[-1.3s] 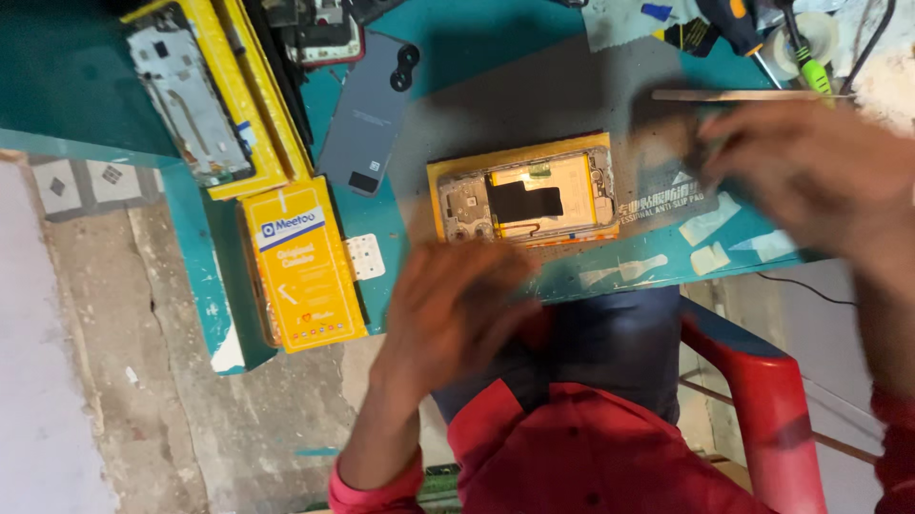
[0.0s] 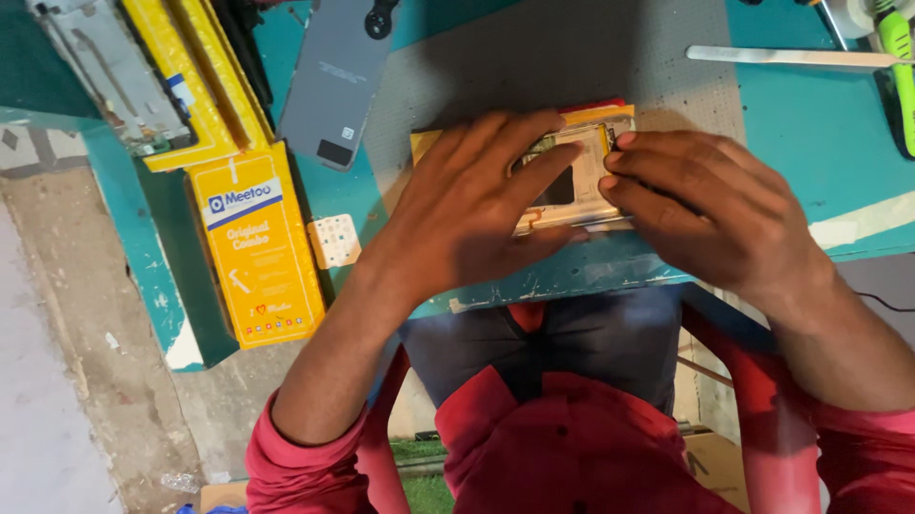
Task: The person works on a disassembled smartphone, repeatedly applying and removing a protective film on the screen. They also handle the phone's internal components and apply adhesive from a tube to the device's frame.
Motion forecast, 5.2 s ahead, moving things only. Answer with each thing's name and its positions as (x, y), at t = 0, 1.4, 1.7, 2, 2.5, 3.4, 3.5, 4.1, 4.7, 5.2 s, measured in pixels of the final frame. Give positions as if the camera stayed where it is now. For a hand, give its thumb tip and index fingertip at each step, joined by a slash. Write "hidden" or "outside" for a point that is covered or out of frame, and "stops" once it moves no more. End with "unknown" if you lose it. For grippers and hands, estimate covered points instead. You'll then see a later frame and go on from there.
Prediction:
smartphone with printed screen film and open back: (536, 181) (586, 506) (591, 505) (596, 504) (608, 508) outside outside (625, 512) (583, 499) (570, 466)
left hand: (577, 238)/(573, 143) (570, 495)/(591, 480) (570, 492)/(594, 479) (575, 499)/(601, 482) outside/(606, 491) outside outside outside (498, 484)/(545, 461) (513, 445)/(545, 433)
right hand: (618, 190)/(608, 181) (661, 493)/(646, 470) (657, 488)/(646, 467) (658, 488)/(647, 467) (661, 494)/(646, 475) outside/(660, 509) outside/(658, 511) (677, 508)/(687, 501) (689, 489)/(661, 466) (647, 474)/(632, 455)

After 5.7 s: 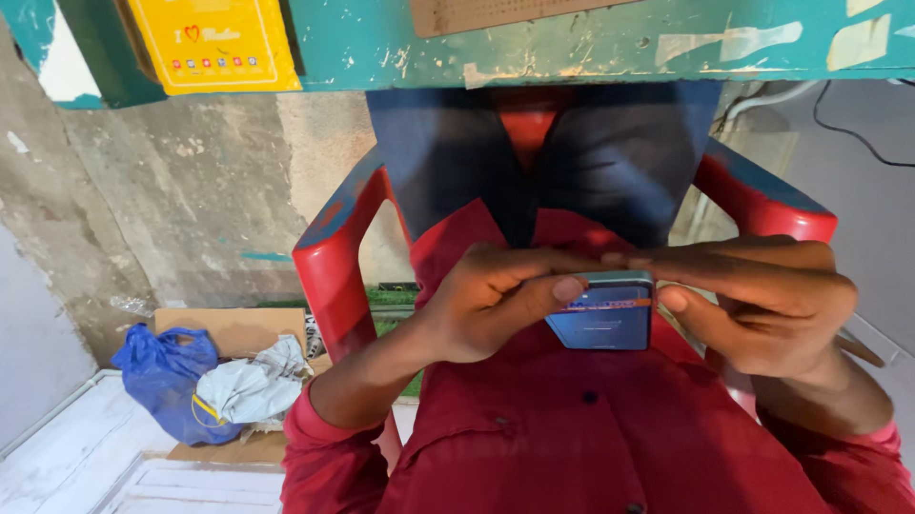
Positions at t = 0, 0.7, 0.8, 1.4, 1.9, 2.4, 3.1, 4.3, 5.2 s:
smartphone with printed screen film and open back: (600, 308) (580, 272) (570, 250) (562, 219) (566, 227) (593, 238) (612, 249) (620, 248) (626, 239)
left hand: (568, 288)/(606, 272) (538, 231)/(558, 231) (534, 219)/(547, 242) (529, 203)/(553, 212) (532, 211)/(551, 224) (522, 179)/(562, 176) (570, 217)/(594, 197) (585, 220)/(613, 190) (573, 259)/(592, 213)
right hand: (660, 279)/(653, 255) (618, 225)/(613, 218) (612, 221)/(603, 210) (607, 191)/(593, 184) (615, 206)/(604, 196) (652, 188)/(640, 171) (685, 210)/(670, 184) (689, 210)/(669, 189) (693, 200)/(676, 177)

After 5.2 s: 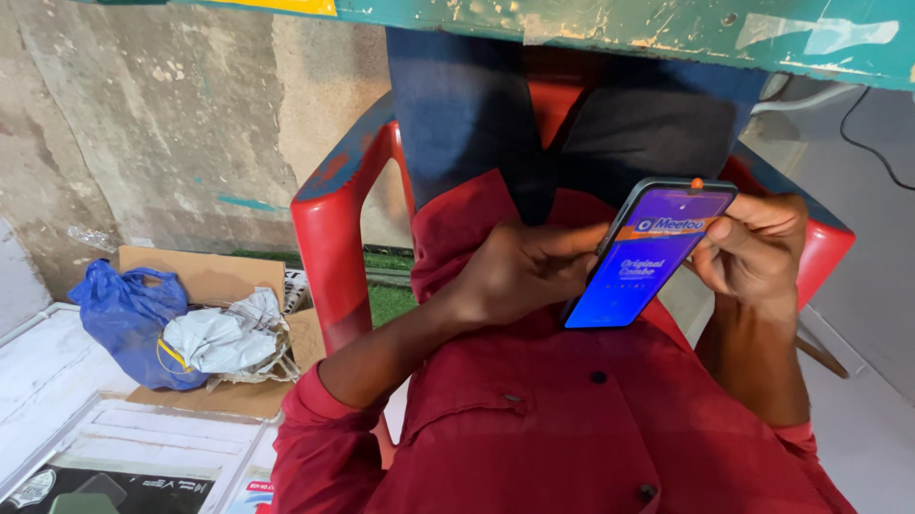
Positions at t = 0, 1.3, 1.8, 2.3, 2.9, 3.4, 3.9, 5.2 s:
smartphone with printed screen film and open back: (645, 254) (698, 224) (730, 204) (756, 161) (758, 16) outside outside (629, 221)
left hand: (590, 270)/(618, 225) (588, 287)/(626, 241) (589, 277)/(651, 214) (594, 249)/(664, 175) (577, 195)/(617, 75) (572, 93)/(560, 3) (564, 42)/outside (591, 166)/(649, 137)
right hand: (718, 223)/(704, 195) (784, 212)/(752, 178) (828, 205)/(805, 158) (867, 159)/(837, 120) outside outside outside (725, 223)/(645, 197)

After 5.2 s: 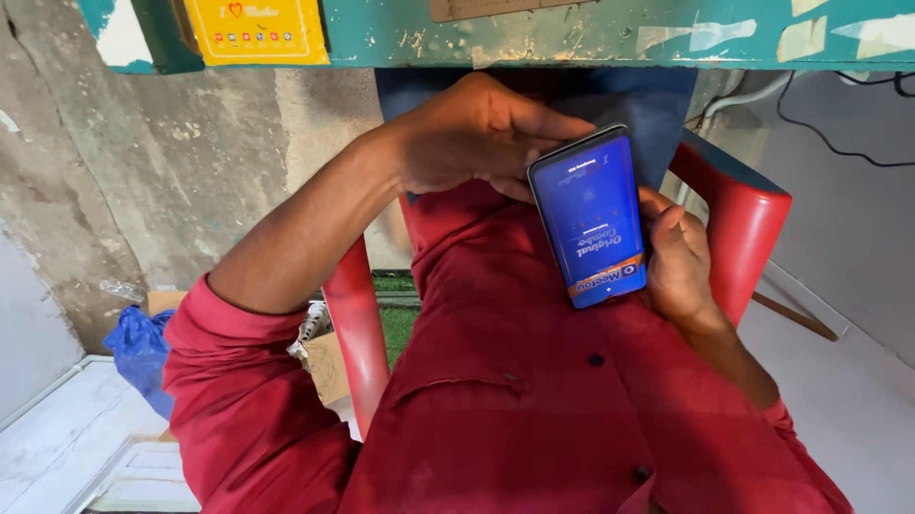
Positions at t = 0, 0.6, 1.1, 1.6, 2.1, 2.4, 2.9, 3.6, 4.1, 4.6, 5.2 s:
smartphone with printed screen film and open back: (590, 216) (596, 221) (598, 220) (601, 220) (604, 220) (609, 217) (614, 215) (622, 201) (622, 192) stops
left hand: (543, 166)/(593, 136) (556, 146)/(576, 154) (556, 150)/(580, 160) (553, 172)/(583, 154) (556, 185)/(585, 144) (548, 169)/(578, 136) (556, 171)/(572, 129) (556, 188)/(567, 140) (558, 196)/(569, 139) (559, 209)/(573, 138) (561, 219)/(572, 135)
right hand: (679, 209)/(610, 195) (675, 211)/(615, 215) (672, 211)/(622, 224) (674, 213)/(624, 217) (674, 214)/(626, 223) (676, 209)/(627, 217) (679, 207)/(632, 201) (691, 194)/(631, 194) (691, 184)/(626, 182) (698, 184)/(638, 173) (697, 178)/(636, 176)

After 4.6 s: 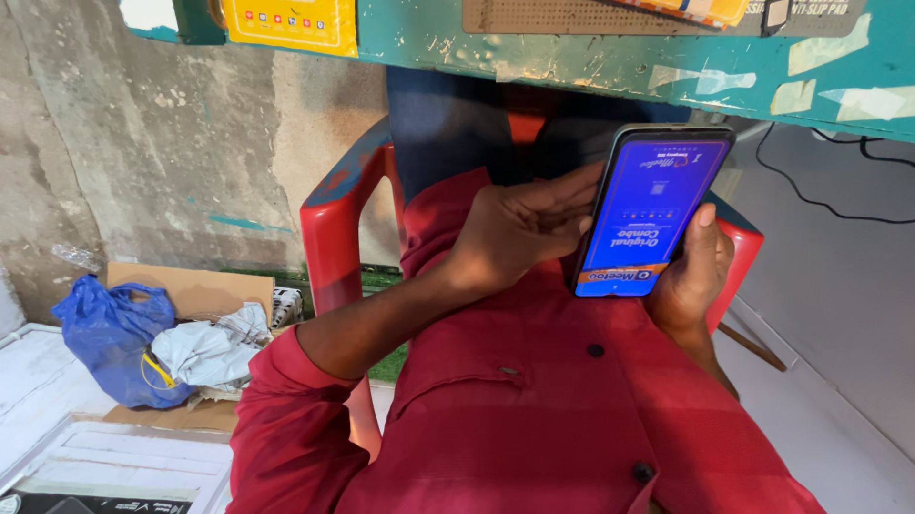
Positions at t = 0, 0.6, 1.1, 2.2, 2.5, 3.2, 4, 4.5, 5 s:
smartphone with printed screen film and open back: (649, 211) (646, 210) (654, 208) (612, 27) outside outside outside stops
small black loudspeaker module: (775, 14) (775, 14) (775, 14) hidden hidden outside outside outside outside
left hand: (583, 227)/(602, 160) (584, 236)/(601, 157) (576, 194)/(590, 140) (564, 51)/outside outside outside outside outside outside
right hand: (714, 214)/(656, 199) (713, 209)/(653, 201) (725, 201)/(665, 194) outside/(647, 6) outside outside outside outside outside

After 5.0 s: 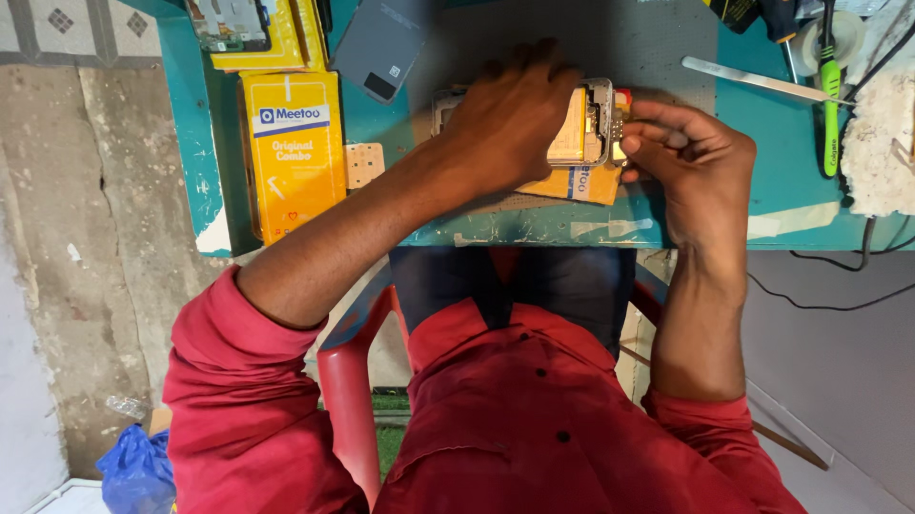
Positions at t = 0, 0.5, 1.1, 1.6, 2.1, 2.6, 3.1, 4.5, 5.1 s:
small black loudspeaker module: (619, 134) (623, 151) (647, 147) (640, 158) (598, 121) (604, 107) (658, 103) (630, 120) (631, 110)
left hand: (536, 153)/(567, 83) (533, 160)/(568, 85) (534, 152)/(569, 84) (537, 153)/(575, 86) (542, 133)/(574, 88) (539, 121)/(570, 68) (535, 124)/(572, 68) (543, 138)/(580, 69) (539, 126)/(579, 69)
right hand: (628, 137)/(637, 105) (629, 163)/(648, 95) (664, 150)/(679, 148) (654, 152)/(664, 129) (608, 118)/(603, 92) (626, 104)/(610, 59) (663, 101)/(669, 58) (644, 100)/(655, 69) (637, 95)/(650, 66)

